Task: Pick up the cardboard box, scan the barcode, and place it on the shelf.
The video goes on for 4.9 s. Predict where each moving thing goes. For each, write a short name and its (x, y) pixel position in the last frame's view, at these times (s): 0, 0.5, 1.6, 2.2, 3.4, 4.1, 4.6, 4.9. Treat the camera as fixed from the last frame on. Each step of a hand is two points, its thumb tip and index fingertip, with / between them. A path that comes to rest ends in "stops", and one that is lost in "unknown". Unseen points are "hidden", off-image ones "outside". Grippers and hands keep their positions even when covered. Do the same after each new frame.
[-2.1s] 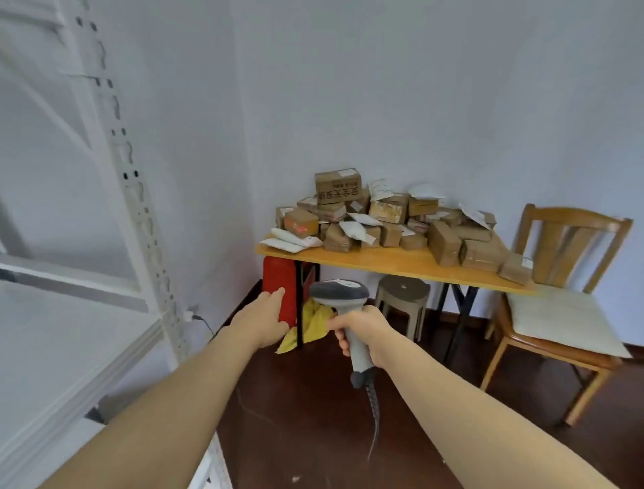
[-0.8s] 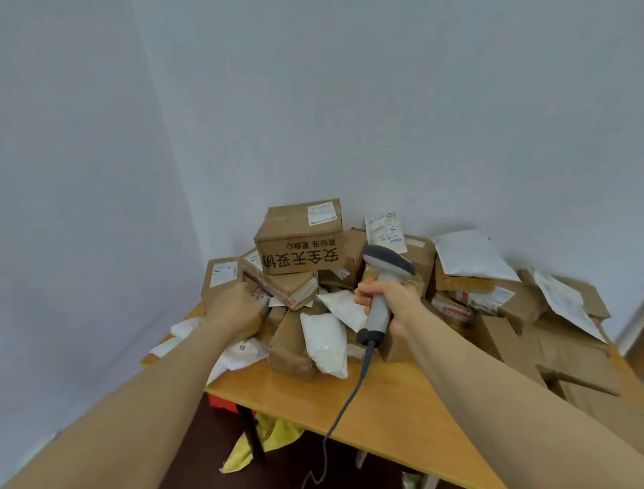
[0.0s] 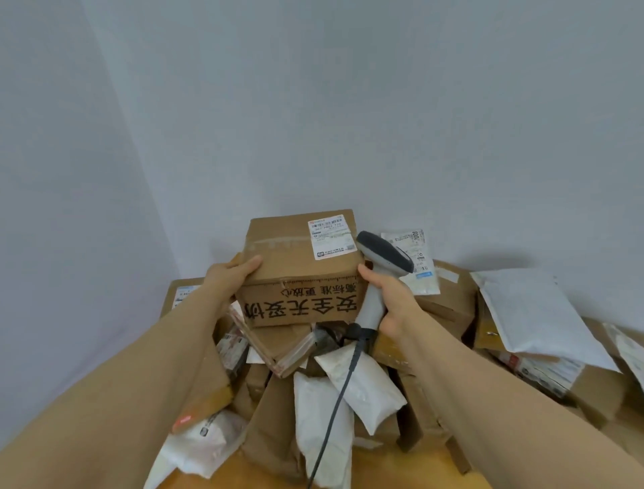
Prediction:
grey handheld barcode scanner: (377, 283) (465, 345) outside outside outside outside outside outside
large cardboard box with black Chinese print: (301, 267) (321, 308) (241, 448) (302, 459) outside outside outside outside
left hand: (263, 256)/(246, 268) (284, 384)/(269, 364) outside outside outside/(367, 462) outside outside outside
right hand: (352, 271)/(357, 273) (426, 348)/(436, 330) outside outside/(454, 488) outside outside outside outside

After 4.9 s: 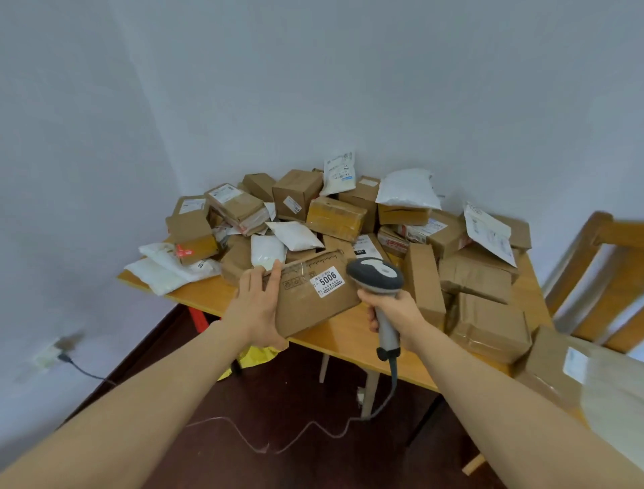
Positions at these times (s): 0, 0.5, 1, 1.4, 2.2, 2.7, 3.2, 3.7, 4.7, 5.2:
grey handheld barcode scanner: (381, 300) (399, 310) (415, 302) (412, 299) (251, 411) (226, 464) (197, 479) (223, 436) hidden hidden
large cardboard box with black Chinese print: (307, 292) (319, 291) (323, 292) (316, 297) outside outside outside outside hidden hidden
left hand: (290, 344)/(276, 258) (298, 337)/(285, 248) (298, 334)/(287, 246) (291, 342)/(280, 249) outside outside outside outside unknown
right hand: (356, 296)/(364, 302) (374, 320)/(384, 317) (388, 314)/(397, 310) (382, 303)/(389, 301) (210, 416)/(225, 403) (172, 470)/(182, 446) outside/(156, 471) (166, 444)/(187, 418) unknown

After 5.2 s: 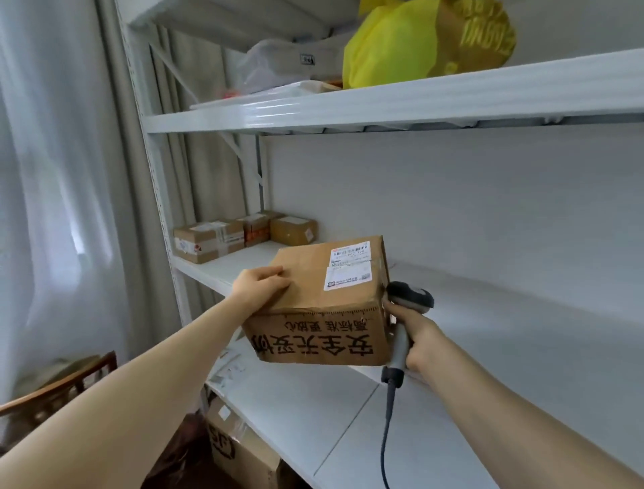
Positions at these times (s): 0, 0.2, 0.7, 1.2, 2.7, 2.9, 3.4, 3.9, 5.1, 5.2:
grey handheld barcode scanner: (404, 323) (372, 305) (351, 294) (351, 292) (311, 260) (316, 262) (369, 299) outside hidden hidden
large cardboard box with black Chinese print: (320, 300) (298, 284) (290, 273) (286, 269) (245, 227) (246, 226) (253, 231) hidden hidden hidden
left hand: (290, 276)/(285, 267) (275, 266)/(271, 261) (274, 258)/(274, 256) (321, 299)/(331, 268) (262, 253)/(275, 229) (262, 253)/(275, 228) (346, 277)/(351, 248) outside unknown
right hand: (375, 298)/(378, 310) (346, 285)/(352, 301) (325, 281)/(331, 291) (329, 274)/(330, 286) (299, 245)/(304, 255) (304, 248)/(309, 257) (354, 277)/(360, 291) outside unknown

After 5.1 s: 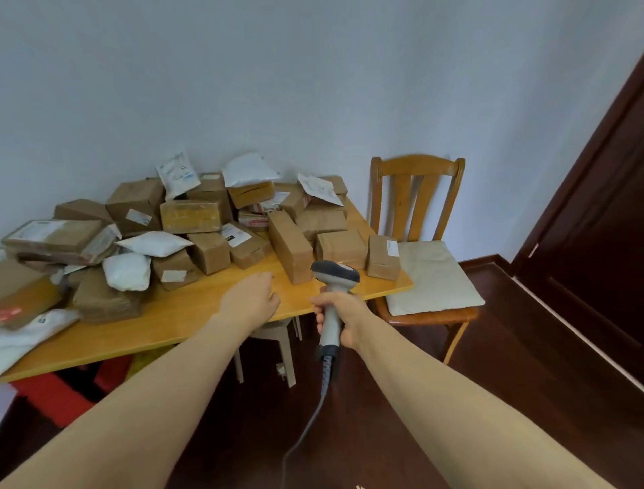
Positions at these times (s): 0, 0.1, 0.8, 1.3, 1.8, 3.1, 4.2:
grey handheld barcode scanner: (333, 300) (343, 280) (340, 243) (332, 241) (300, 216) (273, 203) (232, 267)
long flat cardboard box with white label: (290, 245) (290, 245) (291, 238) (287, 235) (254, 206) (199, 203) (161, 301)
left hand: (278, 287)/(272, 271) (289, 272)/(284, 259) (316, 239)/(273, 230) (292, 231)/(283, 237) (242, 224)/(250, 220) (190, 207)/(157, 203) (105, 324)/(113, 333)
right hand: (309, 306)/(317, 302) (320, 287)/(329, 282) (325, 243)/(327, 243) (317, 244)/(322, 242) (281, 212)/(284, 217) (258, 215)/(263, 209) (209, 270)/(214, 275)

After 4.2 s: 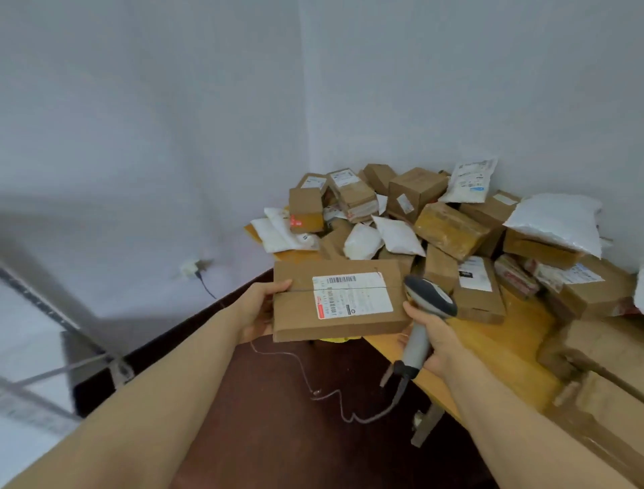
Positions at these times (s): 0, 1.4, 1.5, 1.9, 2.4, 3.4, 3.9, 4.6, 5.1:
grey handheld barcode scanner: (423, 321) hidden hidden hidden hidden hidden hidden outside (153, 441)

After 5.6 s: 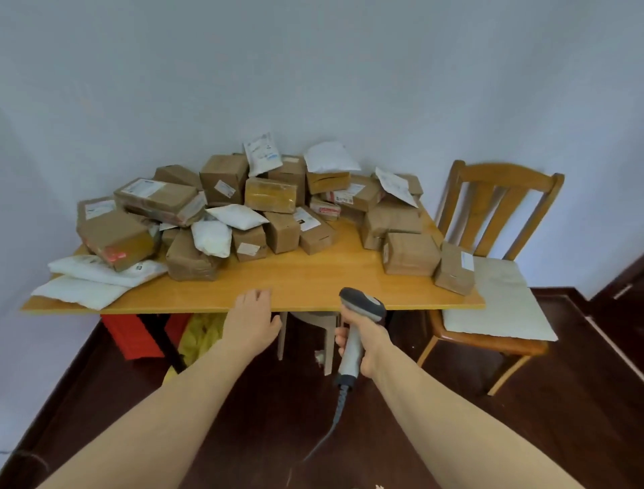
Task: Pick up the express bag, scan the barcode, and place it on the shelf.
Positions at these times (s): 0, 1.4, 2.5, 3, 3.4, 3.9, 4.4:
grey handheld barcode scanner: (357, 328) (430, 205) (370, 192) (330, 195) (318, 194) (308, 195) (294, 200)
flat white express bag with printed label: (395, 187) (400, 167) (340, 199) (242, 172) (229, 174) (220, 177) (202, 185)
left hand: (280, 312)/(269, 285) (386, 184)/(385, 185) (306, 207)/(303, 202) (224, 196)/(214, 194) (214, 199)/(202, 198) (204, 202)/(194, 201) (186, 211)/(176, 208)
right hand: (336, 308)/(335, 322) (420, 194)/(419, 201) (355, 202)/(358, 191) (311, 202)/(317, 199) (299, 202)/(306, 199) (286, 202)/(297, 200) (272, 209)/(283, 205)

